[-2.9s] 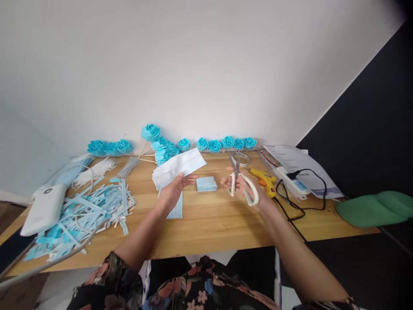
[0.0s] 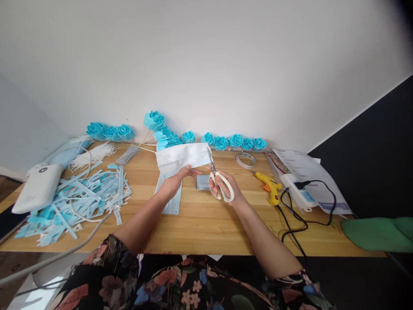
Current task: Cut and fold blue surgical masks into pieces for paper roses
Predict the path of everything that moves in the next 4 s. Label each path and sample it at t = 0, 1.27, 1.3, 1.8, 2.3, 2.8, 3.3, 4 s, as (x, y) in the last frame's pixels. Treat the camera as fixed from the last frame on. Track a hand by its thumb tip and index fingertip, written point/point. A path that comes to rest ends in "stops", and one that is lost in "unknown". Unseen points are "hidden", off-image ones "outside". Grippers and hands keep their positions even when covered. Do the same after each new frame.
pale blue-white surgical mask: (183, 158) (188, 161) (188, 161) (190, 160) (191, 161) stops
left hand: (190, 166)/(199, 173) (195, 170)/(203, 180) stops
right hand: (213, 176)/(205, 170) (217, 176)/(211, 180) (217, 176)/(212, 180) (216, 175)/(213, 181) (218, 176)/(212, 181) (218, 176)/(209, 177) stops

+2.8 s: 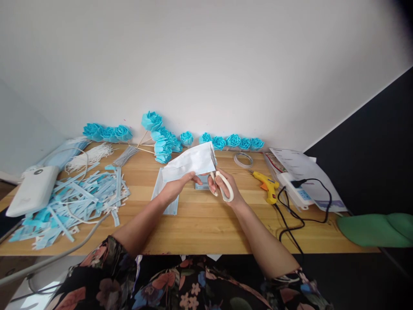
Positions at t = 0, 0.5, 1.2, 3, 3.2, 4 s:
pale blue-white surgical mask: (188, 162) (189, 162) (189, 163) hidden hidden (192, 172)
right hand: (216, 176)/(207, 176) (214, 175)/(208, 177) (217, 176)/(208, 178) (223, 176)/(217, 180) (218, 179)/(215, 182) (209, 179)/(208, 180)

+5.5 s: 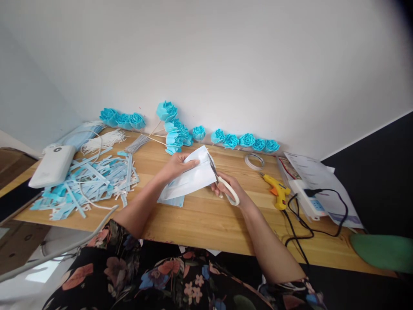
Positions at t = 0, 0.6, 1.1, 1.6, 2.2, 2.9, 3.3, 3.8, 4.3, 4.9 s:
left hand: (201, 162)/(196, 167) (200, 158)/(191, 168) (196, 157)/(188, 165) (194, 156)/(190, 164) (200, 165)/(195, 168) (203, 166)/(196, 171) (203, 166)/(196, 172) (203, 166)/(195, 172) (201, 163)/(199, 168) (205, 169)/(202, 174)
right hand: (218, 184)/(210, 183) (215, 183)/(211, 182) (213, 185)/(211, 186) (212, 188)/(204, 177) (212, 188)/(208, 186) (212, 186)/(204, 180) (212, 187)/(204, 179) (212, 186)/(203, 178) (211, 187)/(204, 176) (213, 188)/(203, 180)

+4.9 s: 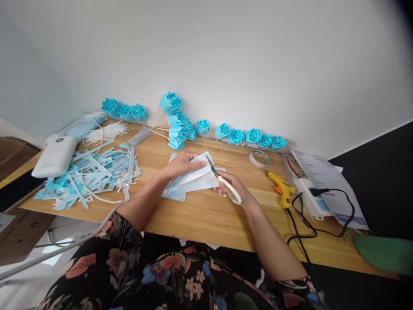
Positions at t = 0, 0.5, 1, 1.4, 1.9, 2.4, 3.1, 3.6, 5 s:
pale blue-white surgical mask: (194, 176) (193, 176) (194, 177) (194, 178) (210, 168) (201, 149) (209, 149) (202, 148) (194, 147)
white-handled scissors: (220, 178) (220, 179) (220, 178) (220, 177) (239, 169) (234, 168) (244, 163) (240, 167) (222, 172)
left hand: (209, 164)/(205, 170) (208, 165)/(205, 170) (206, 159)/(200, 167) (210, 162)/(203, 171) (208, 172)/(206, 170) (184, 137)/(190, 136) (209, 163)/(209, 154) (202, 156)/(206, 142) (206, 154)/(203, 151)
right hand: (216, 184)/(206, 175) (215, 183)/(206, 174) (216, 183)/(207, 173) (217, 183)/(207, 173) (234, 169)/(225, 168) (233, 164)/(225, 163) (243, 162)/(231, 156) (243, 167)/(228, 157) (216, 173)/(210, 164)

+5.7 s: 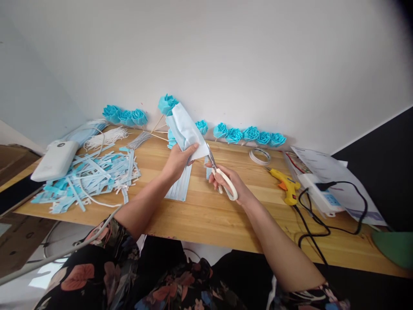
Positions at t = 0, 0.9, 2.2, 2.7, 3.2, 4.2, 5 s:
pale blue-white surgical mask: (187, 135) (191, 137) (189, 139) (189, 139) (193, 140) (199, 144) (198, 144)
left hand: (202, 144)/(195, 148) (206, 148)/(197, 152) (200, 142)/(196, 146) (200, 143)/(196, 145) (203, 146)/(199, 147) (206, 148)/(203, 149) (206, 148)/(203, 149)
right hand: (212, 172)/(205, 167) (212, 173)/(205, 165) (212, 174)/(205, 167) (211, 174)/(204, 167) (213, 173)/(205, 170) (215, 172)/(215, 179) (213, 172)/(215, 179)

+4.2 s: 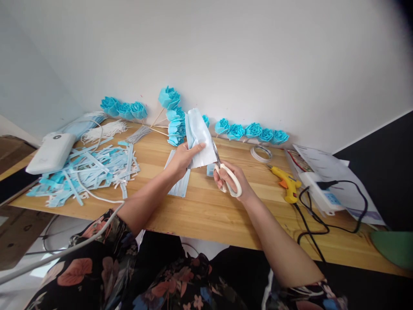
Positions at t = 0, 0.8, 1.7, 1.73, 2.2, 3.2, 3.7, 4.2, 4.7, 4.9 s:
pale blue-white surgical mask: (200, 139) (200, 140) (202, 144) (202, 144) (202, 144) (203, 153) stops

